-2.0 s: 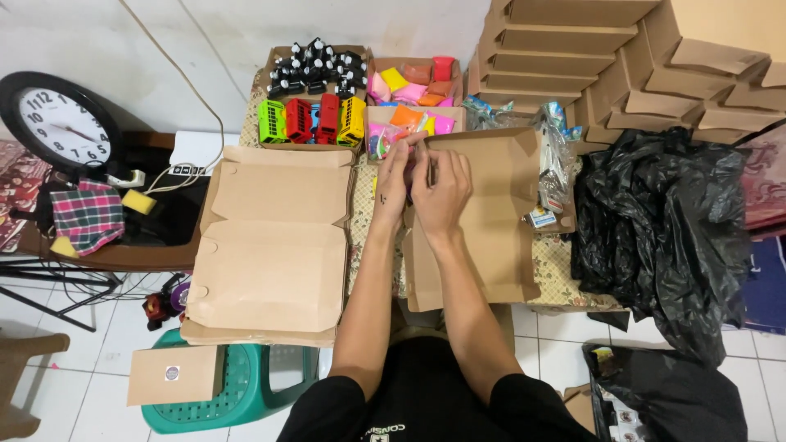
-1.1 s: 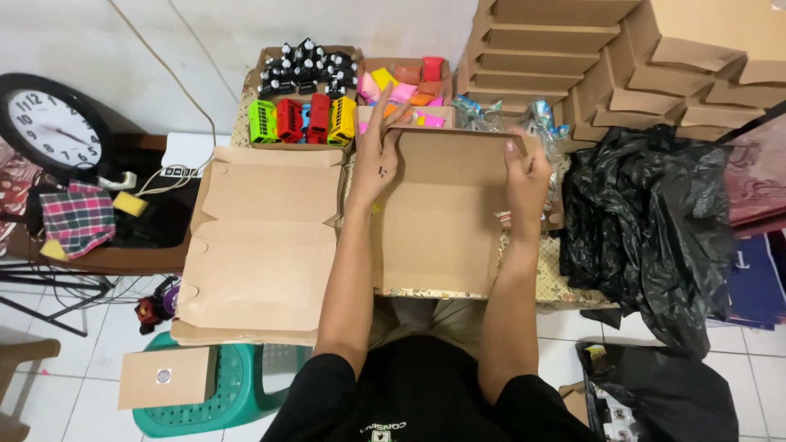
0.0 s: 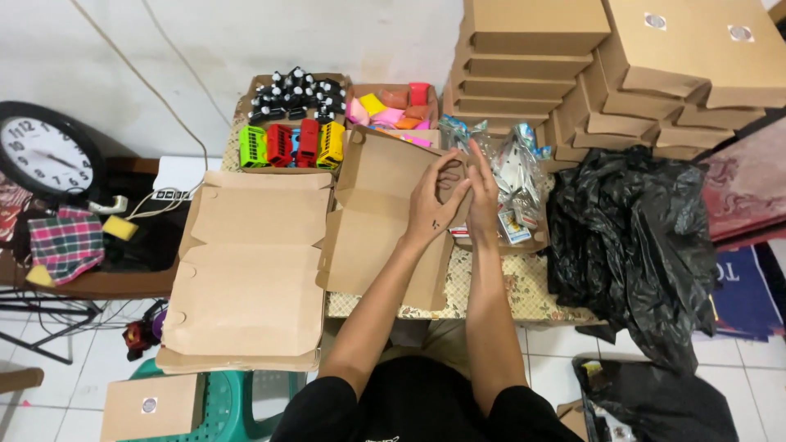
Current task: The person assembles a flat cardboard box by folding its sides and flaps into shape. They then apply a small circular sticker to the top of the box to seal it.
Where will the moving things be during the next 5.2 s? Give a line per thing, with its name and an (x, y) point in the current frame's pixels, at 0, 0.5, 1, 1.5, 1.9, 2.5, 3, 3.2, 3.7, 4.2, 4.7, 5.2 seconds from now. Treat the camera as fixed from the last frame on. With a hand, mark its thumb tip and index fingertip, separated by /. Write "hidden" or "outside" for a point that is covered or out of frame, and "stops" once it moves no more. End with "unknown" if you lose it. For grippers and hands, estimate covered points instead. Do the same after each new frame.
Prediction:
brown foldable cardboard box: (388, 216) (388, 214) (388, 217) (405, 191) (400, 163) (391, 149) stops
left hand: (470, 183)/(455, 151) (463, 178)/(451, 153) (456, 173)/(452, 170) (454, 136)/(449, 128) (438, 105)/(431, 103) (444, 104)/(435, 102) (439, 103)/(435, 99) (436, 101)/(434, 96) stops
right hand: (475, 166)/(478, 141) (472, 164)/(474, 143) (466, 166)/(473, 162) (463, 128)/(467, 127) (453, 100)/(455, 94) (450, 93)/(455, 82) (447, 98)/(454, 86) (446, 93)/(454, 85) (443, 91)/(452, 82) (440, 93)/(451, 83) stops

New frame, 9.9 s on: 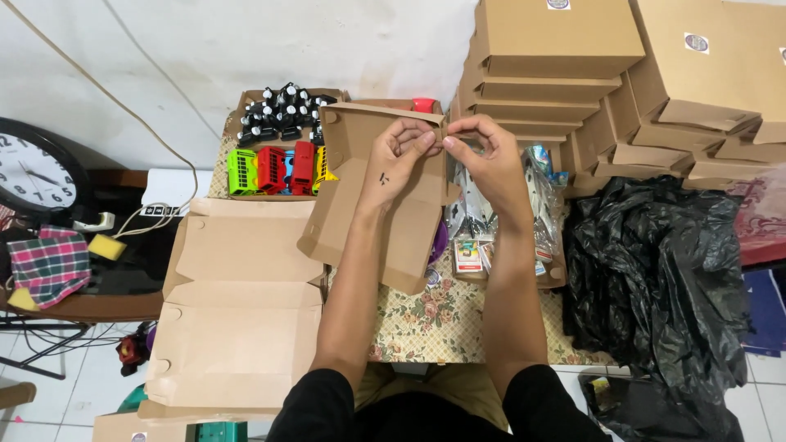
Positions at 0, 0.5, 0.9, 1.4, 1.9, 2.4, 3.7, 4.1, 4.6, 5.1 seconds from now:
brown foldable cardboard box: (376, 194) (377, 192) (378, 187) (384, 171) (394, 138) (400, 124) (392, 175) (415, 156) (433, 139) (422, 158)
left hand: (431, 135)/(430, 128) (442, 135)/(444, 126) (432, 122)/(425, 125) (437, 133)/(431, 115) (456, 154)/(461, 126) (454, 171)/(459, 151) (465, 155)/(438, 98) (497, 224)/(510, 208) (424, 121)/(373, 78) (389, 113)/(386, 96)
right hand: (443, 141)/(448, 130) (441, 142)/(449, 126) (428, 164)/(441, 109) (447, 150)/(463, 90) (464, 126)/(487, 84) (484, 122)/(501, 97) (483, 186)/(462, 106) (575, 135)/(493, 87) (492, 161)/(524, 80) (499, 186)/(516, 103)

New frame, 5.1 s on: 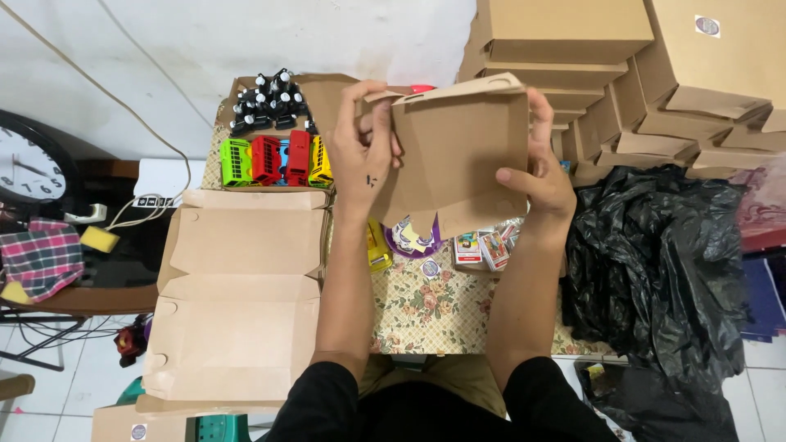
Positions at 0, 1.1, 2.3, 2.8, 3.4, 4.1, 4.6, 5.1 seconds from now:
brown foldable cardboard box: (424, 150) (408, 96) (425, 96) (432, 84) (417, 82) (426, 83) (426, 87) (424, 98)
left hand: (390, 102)/(387, 84) (433, 120)/(430, 107) (429, 113)/(439, 89) (356, 93)/(343, 94) (332, 90)/(330, 85) (354, 99)/(341, 81) (346, 97)/(346, 83) (353, 98)/(361, 96)
right hand: (503, 178)/(522, 92) (522, 114)/(511, 83) (503, 102)/(503, 73) (507, 98)/(521, 79) (485, 104)/(487, 72) (494, 102)/(494, 78) (494, 104)/(486, 83) (500, 98)/(481, 87)

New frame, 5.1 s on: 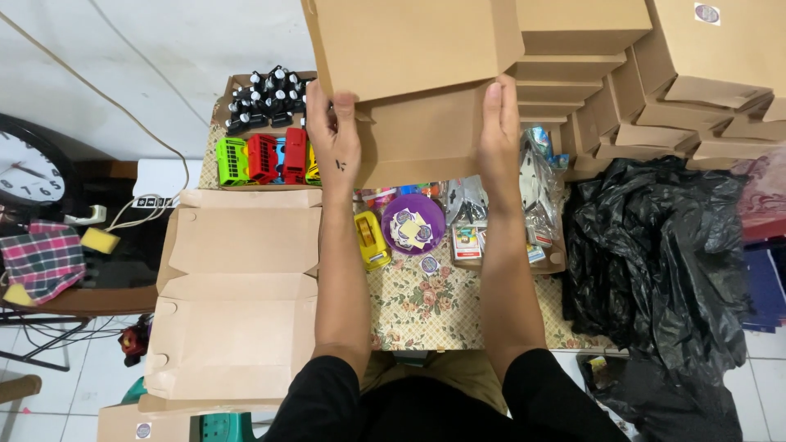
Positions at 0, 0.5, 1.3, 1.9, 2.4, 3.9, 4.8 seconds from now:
brown foldable cardboard box: (418, 91) (423, 85) (368, 87) (373, 89) (376, 88) (371, 97) (375, 91)
left hand: (345, 93)/(353, 90) (329, 92)/(305, 77) (440, 102)/(433, 87) (433, 104)/(434, 98) (434, 108)/(433, 104) (437, 106)/(437, 93) (442, 107)/(443, 94)
right hand: (496, 89)/(476, 78) (490, 91)/(485, 64) (451, 101)/(458, 67) (446, 95)/(440, 97) (447, 100)/(440, 104) (468, 101)/(462, 103) (463, 101)/(456, 106)

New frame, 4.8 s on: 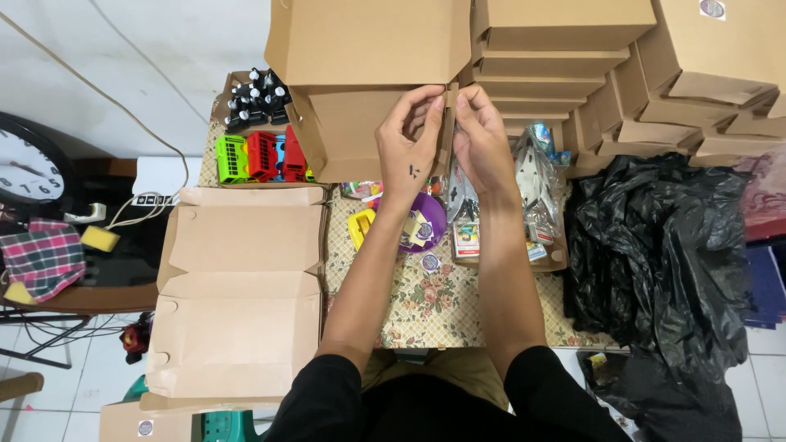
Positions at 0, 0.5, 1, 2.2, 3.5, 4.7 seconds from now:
brown foldable cardboard box: (373, 86) (379, 76) (386, 74) (384, 79) (434, 87) (517, 90)
left hand: (442, 101)/(442, 88) (437, 104)/(441, 90) (446, 108)/(450, 93) (448, 114)/(452, 94) (417, 114)/(436, 98) (437, 109)/(439, 78)
right hand: (463, 96)/(456, 100) (453, 104)/(458, 67) (455, 105)/(456, 81) (458, 109)/(457, 82) (496, 90)/(493, 75) (448, 103)/(443, 97)

